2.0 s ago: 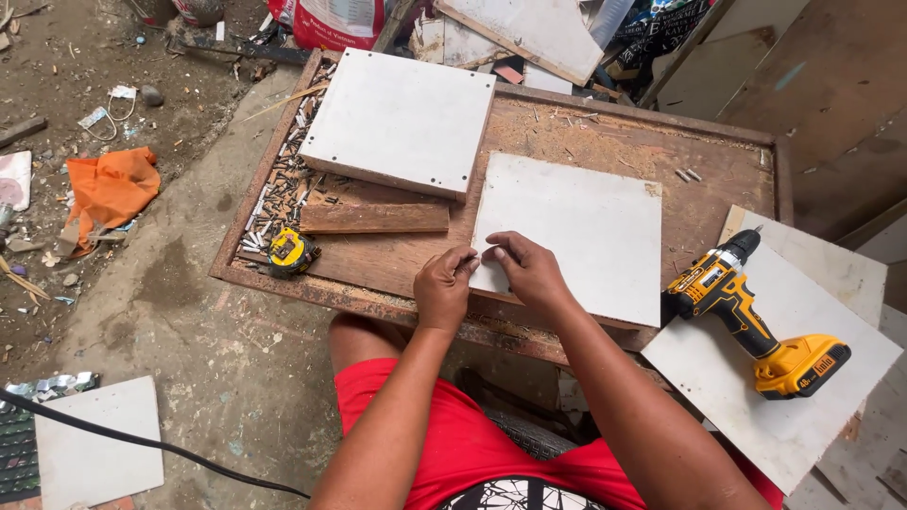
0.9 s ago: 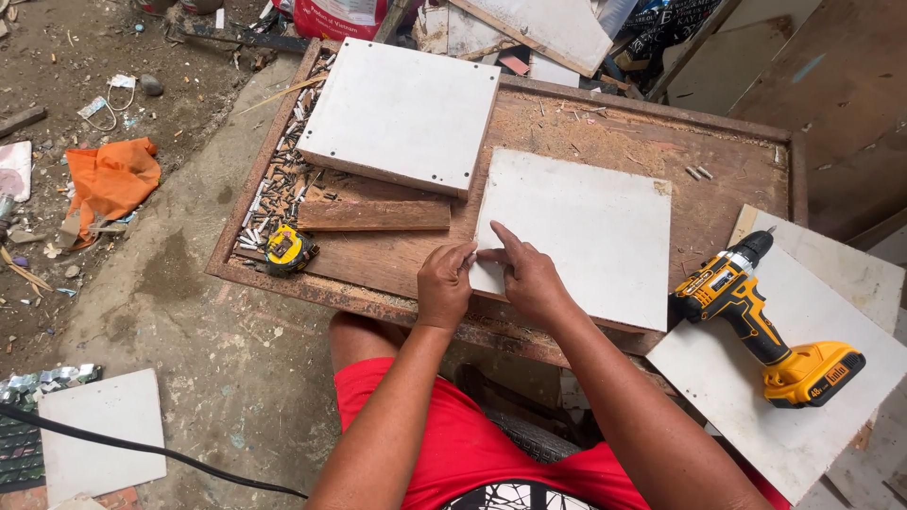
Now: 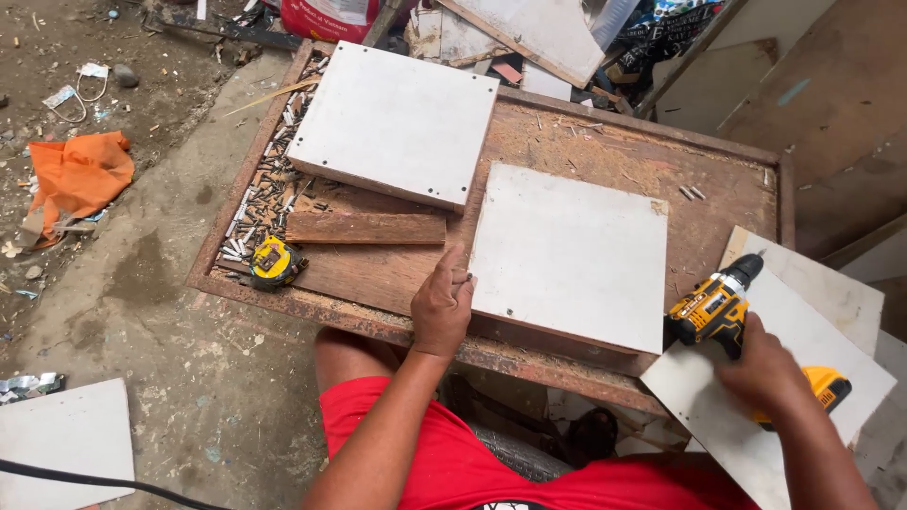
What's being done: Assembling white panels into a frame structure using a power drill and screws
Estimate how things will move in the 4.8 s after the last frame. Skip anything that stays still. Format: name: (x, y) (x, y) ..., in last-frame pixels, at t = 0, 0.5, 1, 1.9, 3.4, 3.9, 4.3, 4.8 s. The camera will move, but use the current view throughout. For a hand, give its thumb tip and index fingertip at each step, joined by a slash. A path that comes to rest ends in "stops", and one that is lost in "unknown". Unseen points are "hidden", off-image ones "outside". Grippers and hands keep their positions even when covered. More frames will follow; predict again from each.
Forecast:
yellow and black cordless drill: (740, 329) (782, 312) (562, 273) (520, 236) (484, 236) (488, 232) (491, 232) (495, 230)
white square panel: (570, 256) (566, 254) (559, 233) (554, 251) (557, 255) stops
left hand: (470, 283)/(458, 248) (471, 283)/(462, 253) (469, 283)/(462, 253) (468, 281)/(464, 252) (470, 299)/(459, 278) stops
right hand: (721, 364)/(745, 315) (750, 323)/(788, 308) (545, 303)/(535, 272) (535, 271)/(535, 257) (537, 261)/(532, 263) stops

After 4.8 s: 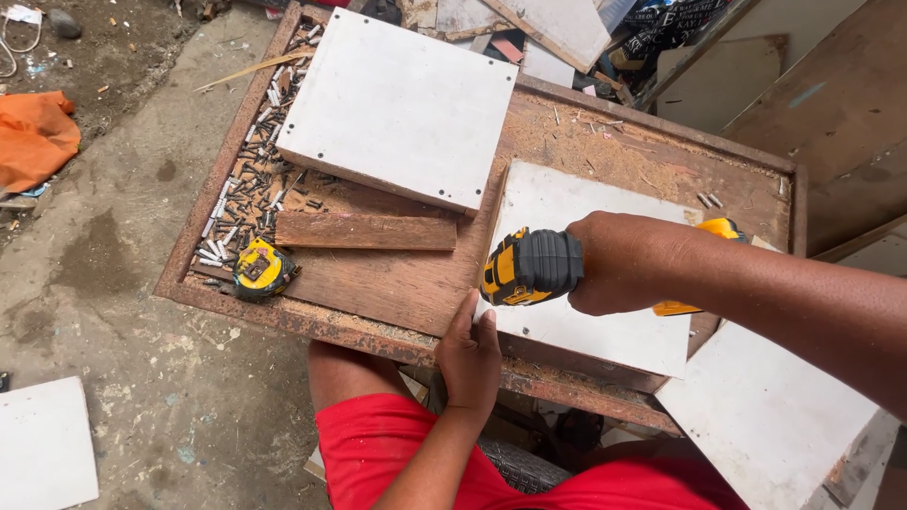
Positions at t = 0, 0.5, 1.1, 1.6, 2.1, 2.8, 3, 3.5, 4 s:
yellow and black cordless drill: (553, 266) (558, 275) (553, 278) (552, 281) (550, 279) (546, 277) (541, 280) (526, 276) (578, 258)
white square panel: (590, 266) (598, 264) (603, 253) (602, 254) (595, 247) (577, 235) (563, 233) (566, 234) (569, 241)
left hand: (487, 316)/(471, 290) (490, 316)/(474, 291) (490, 317)/(473, 292) (489, 319)/(473, 294) (489, 318)/(472, 295) (489, 319)/(471, 296) (488, 318)/(457, 291) (491, 319)/(441, 290) (493, 317)/(462, 289)
right hand: (590, 292)/(579, 294) (598, 299)/(585, 303) (595, 297)/(589, 304) (596, 295)/(592, 304) (591, 295)/(586, 300) (589, 303)/(578, 300) (584, 304)/(572, 297) (568, 291)/(546, 269) (606, 299)/(584, 270)

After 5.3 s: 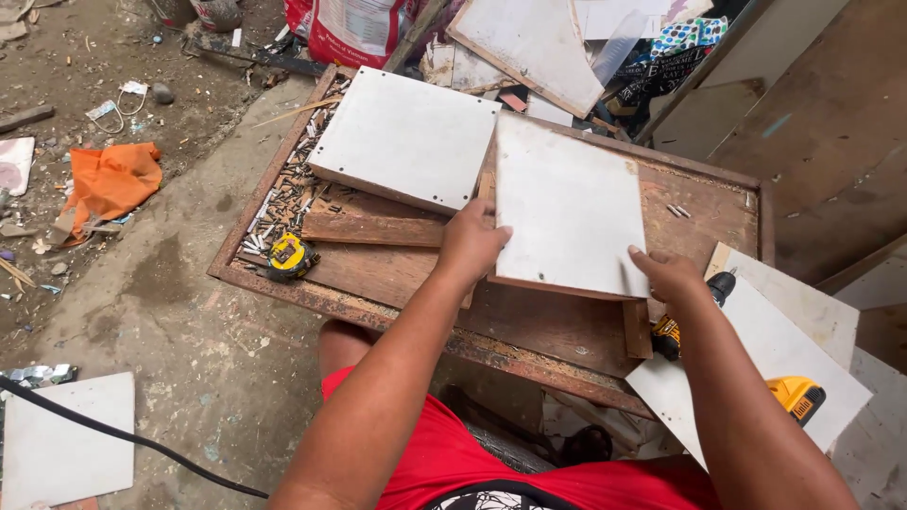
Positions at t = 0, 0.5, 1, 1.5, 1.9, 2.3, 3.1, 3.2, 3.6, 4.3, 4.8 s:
yellow and black cordless drill: (744, 354) (744, 354) (744, 354) (744, 354) (744, 354) (744, 354) (744, 354) (744, 354) (722, 337) (659, 276) (595, 251)
white square panel: (570, 210) (582, 219) (571, 229) (563, 246) (559, 253) (559, 254) (557, 250) (558, 248) (561, 249) (549, 248) (541, 256)
left hand: (514, 233)/(501, 212) (494, 243)/(484, 214) (484, 261)/(478, 230) (472, 282)/(470, 250) (469, 277)/(465, 260) (461, 310)/(460, 275) (479, 307)/(479, 273) (478, 307)/(477, 276) (478, 313)/(458, 266) (467, 303)/(466, 284) (468, 302)/(470, 285)
right hand: (633, 248)/(655, 258) (645, 260)/(668, 261) (650, 272)/(662, 268) (625, 286)/(654, 278) (634, 289)/(654, 281) (593, 344)/(612, 292) (536, 332)/(548, 290) (607, 330)/(619, 301) (711, 358)/(743, 318) (630, 276)/(631, 270) (561, 262)/(564, 248)

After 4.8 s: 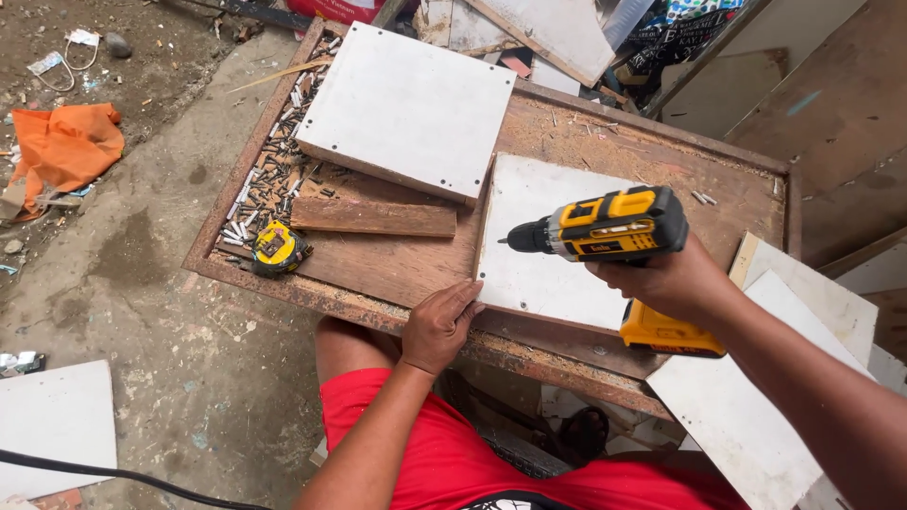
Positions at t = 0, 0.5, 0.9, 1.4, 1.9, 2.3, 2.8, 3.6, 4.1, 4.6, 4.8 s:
yellow and black cordless drill: (631, 252) (574, 246) (557, 244) (529, 234) (523, 227) (538, 228) (626, 266) (732, 411) (717, 429) (701, 447) (690, 451)
left hand: (482, 304)/(484, 286) (482, 306)/(484, 288) (483, 304)/(485, 283) (476, 300)/(480, 276) (478, 302)/(481, 281) (480, 302)/(481, 284) (479, 281)/(472, 266) (371, 330)/(366, 324) (312, 175)/(317, 176) (319, 154)/(317, 145) (493, 253)/(506, 240)
right hand: (596, 268)/(599, 251) (567, 281)/(559, 237) (562, 275)/(554, 248) (558, 255)/(546, 245) (559, 251)/(542, 247) (569, 258)/(552, 249) (621, 309)/(628, 285) (690, 447)/(714, 412) unknown

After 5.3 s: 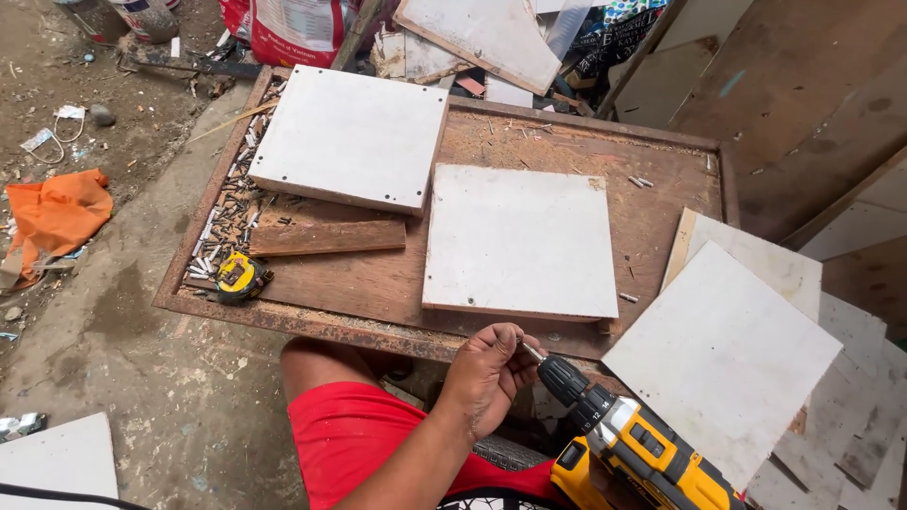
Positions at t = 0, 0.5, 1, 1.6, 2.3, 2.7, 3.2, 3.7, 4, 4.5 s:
yellow and black cordless drill: (645, 453) (642, 455) (603, 334) (565, 249) (467, 218) (463, 218) (457, 219) (446, 220) (441, 221) (443, 232)
small dark screw: (520, 341) (517, 349) (449, 262) (419, 245) (414, 267) (412, 270) (411, 273) (409, 274) (407, 274) (408, 290)
left hand: (511, 328)/(519, 339) (516, 336)/(522, 348) (455, 262)/(451, 252) (420, 253)/(428, 241) (424, 268)/(429, 265) (422, 272)/(423, 271) (421, 273)/(420, 276) (422, 275)/(423, 275) (421, 275)/(421, 274) (420, 287)/(421, 291)
right hand: (647, 509)/(651, 475) (629, 439)/(629, 410) (573, 355)/(566, 321) (542, 288)/(521, 257) (471, 258)/(473, 241) (469, 261)/(468, 240) (469, 258)/(466, 243) (464, 257)/(458, 249) (458, 256)/(454, 246) (456, 272)/(453, 258)

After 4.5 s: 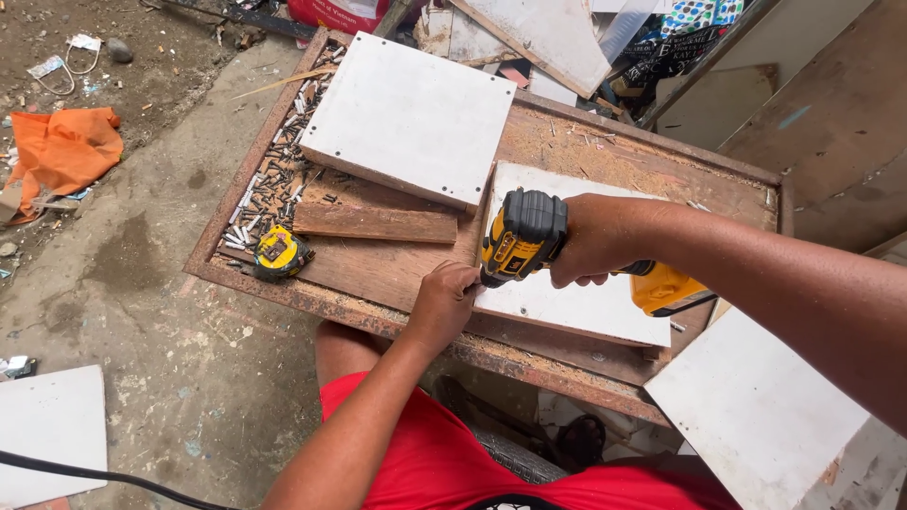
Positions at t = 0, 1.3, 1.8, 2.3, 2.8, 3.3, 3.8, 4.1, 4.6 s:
yellow and black cordless drill: (543, 238) (544, 245) (543, 241) (531, 246) (525, 248) (534, 242) stops
left hand: (482, 286)/(484, 290) (503, 307)/(470, 280) (480, 290)/(480, 283) (476, 291)/(478, 293) (495, 301)/(469, 285) (501, 305)/(469, 281) (501, 304)/(469, 281) (493, 303)/(446, 260) (507, 283)/(492, 199)
right hand: (557, 283)/(545, 266) (575, 283)/(561, 277) (575, 279)/(558, 275) (561, 281)/(546, 276) (559, 276)/(547, 277) (568, 273)/(553, 273) (564, 274)/(551, 275) (567, 282)/(556, 277) (555, 292)/(550, 276)

